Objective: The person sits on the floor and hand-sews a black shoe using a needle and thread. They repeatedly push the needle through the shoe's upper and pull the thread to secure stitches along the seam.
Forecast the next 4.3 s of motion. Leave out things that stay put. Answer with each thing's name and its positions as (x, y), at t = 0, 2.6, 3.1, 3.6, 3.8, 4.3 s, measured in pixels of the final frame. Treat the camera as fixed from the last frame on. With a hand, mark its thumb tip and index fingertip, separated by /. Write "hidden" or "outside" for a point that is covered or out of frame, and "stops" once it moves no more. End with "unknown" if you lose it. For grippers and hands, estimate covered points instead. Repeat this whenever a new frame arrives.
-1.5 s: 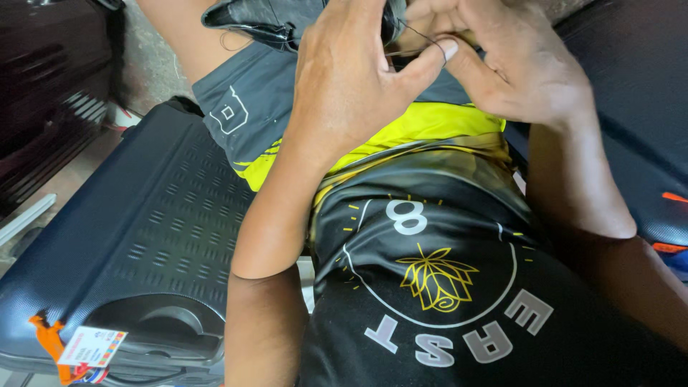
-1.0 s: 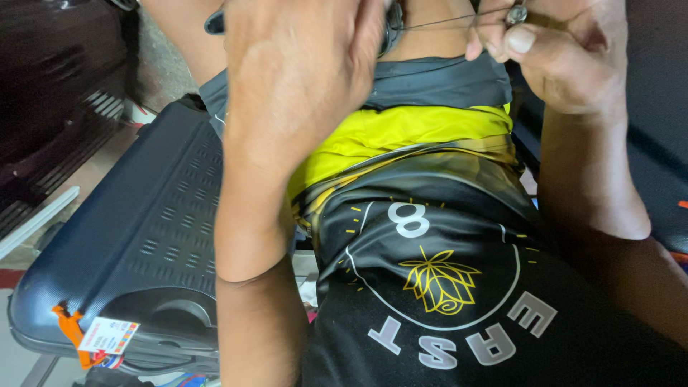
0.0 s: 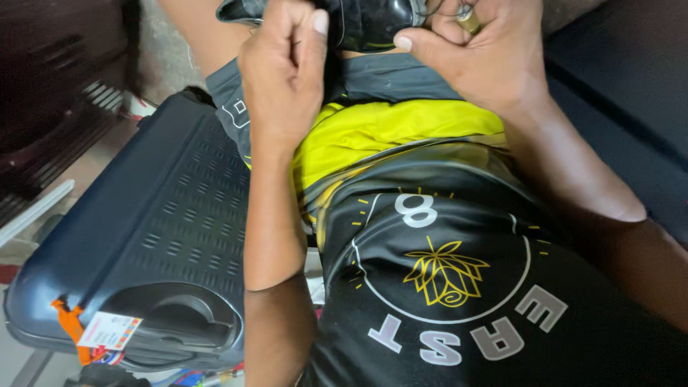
black shoe: (349, 19) (344, 13) (345, 15) (348, 19) (348, 15) (335, 13)
brass-handled sewing awl: (468, 18) hidden hidden hidden (482, 12) outside
black thread: hidden (191, 2) (442, 18) (194, 9) (190, 5) (177, 3)
left hand: (325, 18)/(309, 36) (334, 18)/(297, 46) (311, 7)/(296, 39) (330, 27)/(314, 33) (342, 25)/(312, 41) (319, 8)/(278, 50)
right hand: (404, 40)/(443, 26) (410, 33)/(408, 23) outside unknown

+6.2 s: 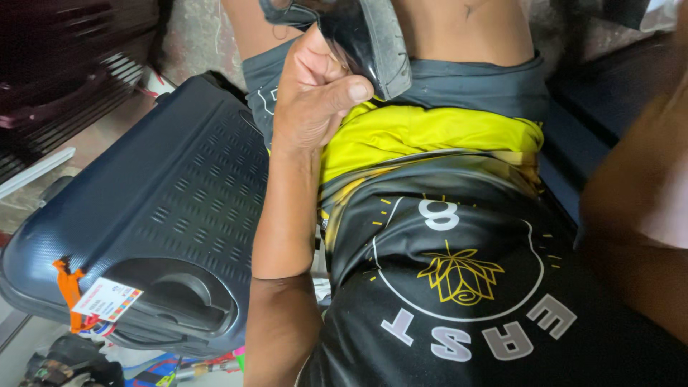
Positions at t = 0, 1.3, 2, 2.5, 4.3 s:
black shoe: (349, 32) (353, 20) (382, 26) (382, 35) (390, 36)
brass-handled sewing awl: hidden (439, 63) (492, 57) (486, 56) hidden
left hand: (367, 88)/(368, 25) (411, 72)/(398, 48) (420, 64)/(408, 46) (422, 67)/(407, 53) (225, 93)/(225, 97)
right hand: (589, 12)/(590, 3) (478, 75)/(450, 58) (472, 57)/(454, 49) (454, 57)/(445, 51) (444, 27)/(465, 48)

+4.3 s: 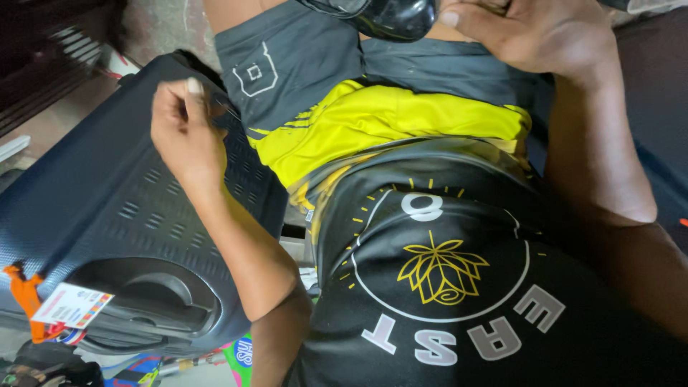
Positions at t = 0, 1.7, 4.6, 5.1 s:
black shoe: (376, 13) outside (391, 9) outside
black thread: hidden (465, 4) hidden (450, 7)
left hand: (194, 75)/(194, 79) outside/(384, 13) outside (438, 35)/outside
right hand: (434, 4)/(456, 28) (479, 14)/(484, 7) unknown

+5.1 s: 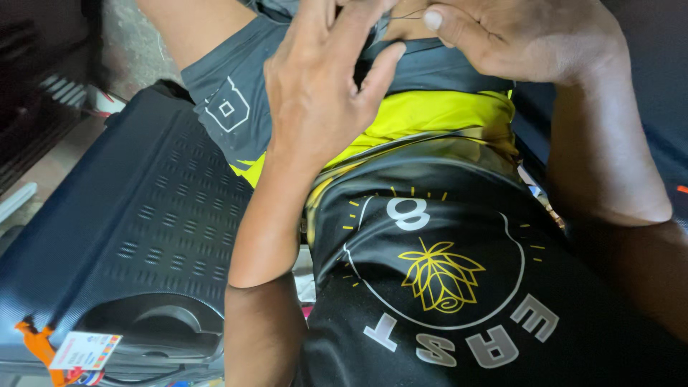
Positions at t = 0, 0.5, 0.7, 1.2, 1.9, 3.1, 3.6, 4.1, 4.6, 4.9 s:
black shoe: (349, 13) (356, 27) (353, 26) (357, 17) (254, 17) (302, 5) outside outside (342, 1) (349, 4)
brass-handled sewing awl: hidden hidden (461, 9) (445, 9) outside (488, 54) hidden hidden hidden (433, 56)
black thread: (406, 15) (414, 13) (399, 16) (324, 29) (189, 51) (430, 25) (411, 74) (410, 59) (409, 45) (411, 47)
left hand: (395, 48)/(381, 3) (400, 23)/(393, 8) (395, 19)/(390, 9) outside/(341, 2) (119, 47)/outside (406, 76)/outside (420, 74)/outside (417, 41)/outside (413, 35)/outside (411, 34)/outside
right hand: (425, 14)/(435, 21) (429, 7)/(440, 6) (413, 23)/(440, 23) (394, 40)/(402, 30) (344, 13)/(377, 26) (449, 16)/(469, 34) unknown

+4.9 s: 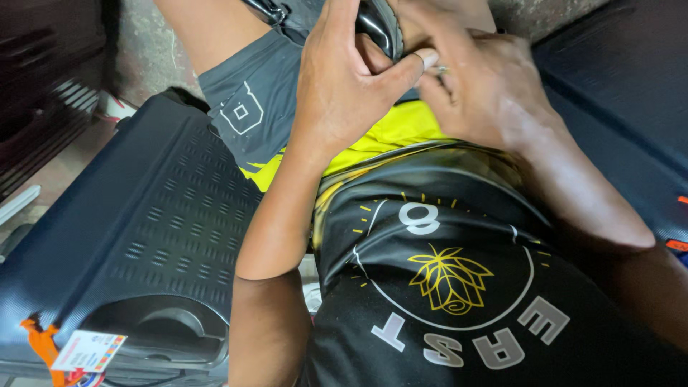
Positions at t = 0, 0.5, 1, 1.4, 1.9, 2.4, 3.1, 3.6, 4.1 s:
black shoe: (368, 22) (344, 31) (365, 37) (361, 40) (360, 40) (365, 47) (357, 44) stops
brass-handled sewing awl: (441, 71) (459, 48) (443, 36) (441, 40) (436, 48) (438, 53) (454, 71) (440, 39) hidden
black thread: (421, 62) (418, 35) (427, 19) (425, 27) (315, 46) (275, 40) (209, 31) (269, 28) (201, 31)
left hand: (424, 50)/outside (292, 33)/(297, 11) (333, 40)/(325, 47) (315, 44)/(304, 40) (120, 48)/(118, 100) (332, 40)/(326, 34) (326, 30)/(283, 51) (300, 13)/(300, 38) (286, 11)/(305, 27)
right hand: (427, 80)/(418, 7) (415, 63)/outside (386, 54)/(439, 52) (386, 59)/(434, 53) (389, 60)/(439, 64) (392, 65)/(447, 66) (420, 108)/(421, 34) (395, 83)/(414, 31) unknown

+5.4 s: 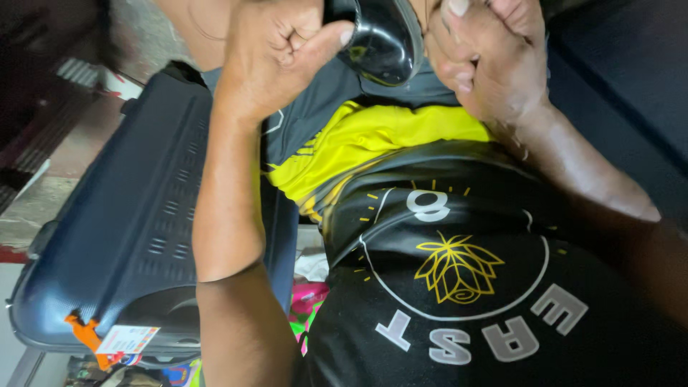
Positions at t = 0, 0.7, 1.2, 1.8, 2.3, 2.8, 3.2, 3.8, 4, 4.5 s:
black shoe: (371, 34) (367, 46) (314, 88) (281, 145) (262, 192) (274, 205) (269, 209) (299, 211) (300, 197) (294, 182)
brass-handled sewing awl: hidden (476, 63) (573, 3) (577, 33) (567, 32) (504, 132) (445, 226) (410, 193) (436, 175) (441, 217)
black thread: (428, 16) (434, 23) (438, 27) (428, 9) (438, 38) (319, 124) (207, 205) (277, 205) (304, 206) (382, 206)
left hand: (348, 25)/(292, 43) (404, 106)/(395, 85) (340, 158)/(336, 110) (289, 204)/(282, 125) (350, 224)/(337, 209) (392, 237)/(370, 231) (399, 235)/(384, 234) (319, 237)/(328, 204) (307, 225)/(321, 191) (304, 216)/(321, 180)
right hand: (448, 3)/(466, 50) (486, 19)/(470, 53) outside outside outside (521, 224)/(498, 192) (452, 244)/(443, 214) (413, 208)/(398, 183) (422, 205)/(414, 176) (392, 203)/(395, 211)

